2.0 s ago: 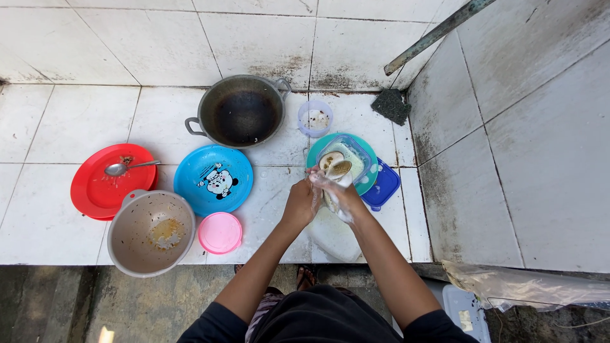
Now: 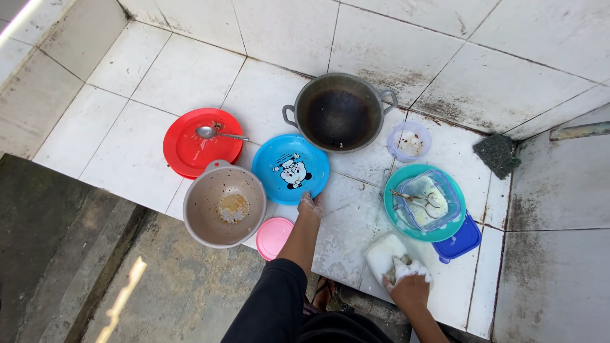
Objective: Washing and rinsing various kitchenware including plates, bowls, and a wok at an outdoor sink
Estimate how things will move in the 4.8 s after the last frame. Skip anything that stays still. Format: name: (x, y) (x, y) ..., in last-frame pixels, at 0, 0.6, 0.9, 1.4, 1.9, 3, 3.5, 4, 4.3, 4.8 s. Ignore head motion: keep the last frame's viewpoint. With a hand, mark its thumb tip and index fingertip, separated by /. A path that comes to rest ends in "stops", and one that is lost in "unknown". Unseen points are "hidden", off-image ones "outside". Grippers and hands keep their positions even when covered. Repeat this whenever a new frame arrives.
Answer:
blue panda plate: (291, 170) (324, 205) (364, 197) (383, 188) (398, 207) (384, 179) (378, 165) (357, 165) (370, 180) (356, 160)
soapy sponge: (404, 270) (403, 260) (402, 194) (398, 163) (394, 167) (358, 195) (452, 193) (360, 204) (373, 168) (341, 174)
left hand: (304, 188)/(306, 188) (312, 238)/(313, 231) (343, 239)/(344, 223) (343, 218)/(345, 205) (359, 225)/(360, 225) (352, 215)/(358, 197) (324, 155)/(328, 160) (304, 160)/(318, 171) (321, 162)/(330, 179) (328, 168)/(323, 174)
right hand: (380, 277)/(393, 255) (392, 254)/(405, 240) (380, 198)/(397, 171) (374, 182)/(380, 160) (382, 161)/(382, 165) (343, 217)/(346, 183) (440, 176)/(430, 188) (340, 188)/(350, 183) (356, 151)/(364, 169) (332, 168)/(336, 157)

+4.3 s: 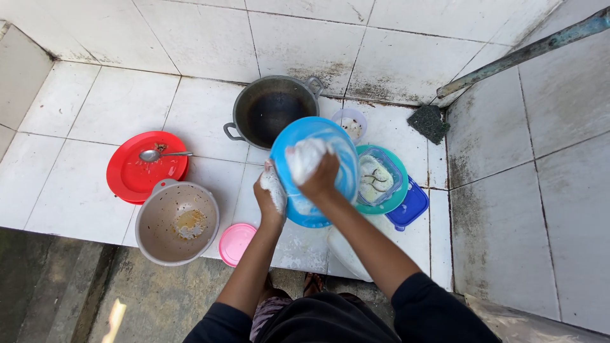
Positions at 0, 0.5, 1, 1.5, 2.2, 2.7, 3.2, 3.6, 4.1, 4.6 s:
blue panda plate: (315, 171) (301, 156) (281, 182) (297, 195) (299, 189) (299, 189) hidden hidden hidden hidden
teal plate: (378, 180) (378, 180) (378, 180) (378, 180) (366, 174) (313, 188) (301, 190) stops
clear square container: (377, 178) (377, 178) (377, 178) (377, 178) (368, 172) (311, 186) (300, 186) stops
gold spoon: (360, 178) (360, 178) (360, 178) (360, 178) (355, 176) (307, 200) (303, 206) stops
gold spoon: (362, 182) (362, 182) (362, 182) (362, 182) (357, 179) (302, 201) (294, 208) stops
round pink lid: (239, 245) (239, 245) (239, 245) (239, 245) (239, 245) (239, 245) (241, 251) (292, 209) (359, 231) (356, 212)
soapy sponge: (308, 159) (277, 170) (323, 195) (371, 213) (388, 218) (355, 210) (348, 240) (356, 238) (365, 207) (351, 222)
left hand: (265, 164)/(277, 178) (274, 168)/(272, 176) (253, 193)/(265, 198) (266, 204)/(259, 201) (278, 219)/(283, 217) (237, 255)/(230, 272) (236, 265)/(233, 261) (285, 229)/(274, 198) (352, 233)/(353, 211) (341, 219)/(339, 182)
right hand: (288, 146)/(300, 162) (266, 166)/(268, 155) (299, 197)/(309, 175) (348, 206)/(364, 204) (385, 197)/(381, 199) (355, 200)/(360, 203) (350, 258)/(350, 241) (348, 238)/(348, 228) (356, 204)/(357, 192) (351, 219)/(354, 211)

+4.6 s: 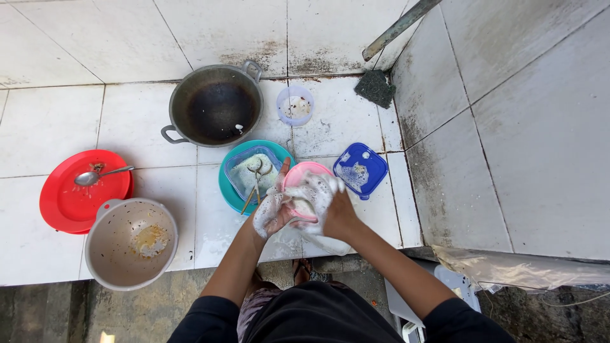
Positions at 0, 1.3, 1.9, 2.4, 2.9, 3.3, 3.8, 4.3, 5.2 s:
round pink lid: (308, 189) (274, 192) (256, 174) stops
dark blue square lid: (360, 170) (360, 170) (360, 170) (362, 182) (384, 223) (398, 196) (299, 179) (318, 178) (300, 184)
soapy sponge: (312, 200) (304, 205) (314, 215) (314, 215) (314, 215) (314, 215) (335, 206) (304, 188) (311, 197)
white soap tub: (327, 232) (327, 232) (327, 232) (327, 232) (326, 223) (341, 215) stops
left hand: (295, 199)/(289, 163) (265, 183)/(262, 186) (241, 175)/(241, 165) (268, 187)/(271, 182) (298, 233)/(293, 235) (308, 212)/(306, 209) (293, 172)/(287, 168) (290, 174)/(309, 174) (279, 168)/(296, 167)
right hand: (309, 197)/(311, 188) (295, 203)/(304, 198) (364, 200)/(365, 203) (366, 214)/(369, 213) (380, 260)/(383, 254) (408, 209)/(412, 206) (338, 224)/(340, 221) (313, 174)/(315, 162) (308, 182)/(315, 168)

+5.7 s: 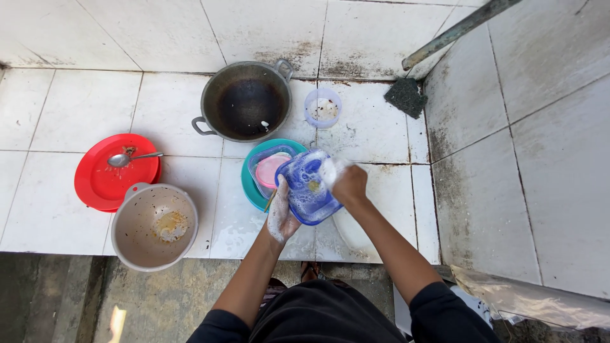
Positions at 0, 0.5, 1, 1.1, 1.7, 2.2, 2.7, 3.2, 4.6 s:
dark blue square lid: (311, 187) (307, 196) (226, 185) (221, 189) (270, 167) (276, 173) stops
small translucent lavender tub: (323, 108) (323, 108) (323, 108) (323, 108) (323, 108) (322, 113) (322, 154) (338, 176) (348, 202)
soapy sponge: (333, 173) (300, 180) (353, 209) (353, 209) (353, 209) (353, 209) (353, 209) (353, 209) (362, 168)
left hand: (284, 166)/(311, 166) (280, 174)/(302, 175) (222, 179)/(212, 175) (218, 182)/(205, 178) (239, 157)/(243, 169) (212, 193)/(222, 188) (289, 168)/(291, 167) (329, 170)/(323, 172) (324, 177)/(332, 171)
right hand: (318, 167)/(326, 174) (299, 185)/(307, 182) (316, 189)/(325, 180) (301, 178)/(311, 168) (298, 171)/(303, 165) (318, 133)/(325, 134) (348, 165)/(346, 158) (354, 227)/(356, 214) (348, 173)/(366, 156)

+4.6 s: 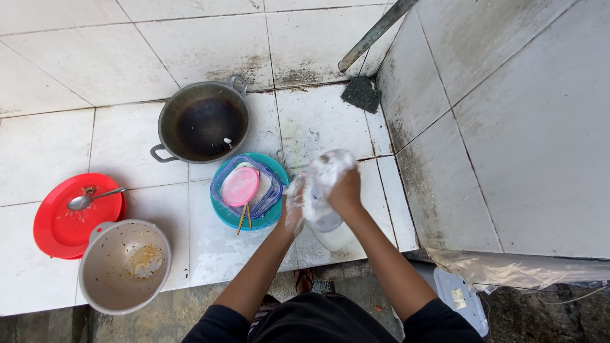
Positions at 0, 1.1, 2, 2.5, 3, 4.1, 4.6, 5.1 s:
small translucent lavender tub: (322, 205) (285, 205) (302, 199) (295, 205) (293, 216) (222, 182) stops
beige plastic colander bowl: (125, 267) (125, 267) (125, 267) (125, 267) (125, 267) (125, 267) (145, 253) (226, 191)
soapy sponge: (330, 170) (322, 218) (295, 210) (298, 199) (308, 217) (321, 209) (331, 207) (326, 192)
left hand: (296, 184)/(303, 177) (283, 201)/(272, 182) (280, 189)/(281, 177) (288, 190)/(279, 172) (263, 214)/(255, 210) (234, 207)/(216, 184) (174, 269)/(170, 272) (223, 233)/(196, 224)
right hand: (317, 177)/(332, 158) (314, 224)/(319, 211) (286, 227)/(292, 219) (298, 224)/(302, 224) (299, 241)/(298, 232) (306, 222)/(310, 200) (327, 219)/(328, 196) (324, 194)/(322, 175)

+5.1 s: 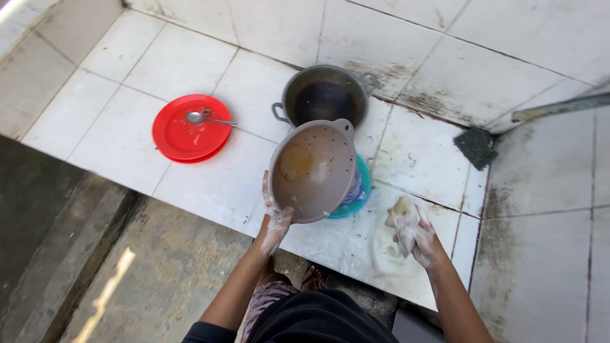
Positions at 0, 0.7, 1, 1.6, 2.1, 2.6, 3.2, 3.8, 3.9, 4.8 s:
beige plastic colander bowl: (313, 171) (391, 198) (386, 192) (387, 184) (387, 198) (360, 183) (364, 189) (385, 197) (393, 189) (386, 174)
soapy sponge: (404, 221) (385, 209) (382, 222) (365, 222) (379, 175) (354, 207) (372, 214) (382, 175) (364, 181) (424, 215)
left hand: (292, 206)/(275, 186) (362, 225)/(361, 224) (343, 203)/(352, 194) (345, 203)/(337, 164) (346, 212)/(342, 181) (326, 173)/(330, 171) (317, 180)/(324, 181) (341, 217)/(342, 220) (348, 214)/(348, 212) (346, 145)/(376, 157)
right hand: (401, 222)/(406, 203) (367, 225)/(373, 221) (389, 238)/(392, 244) (351, 231)/(359, 215) (364, 182)/(367, 178) (339, 242)/(340, 207) (369, 232)/(366, 228) (372, 182)/(378, 177) (354, 182)/(359, 177) (416, 194)/(405, 194)

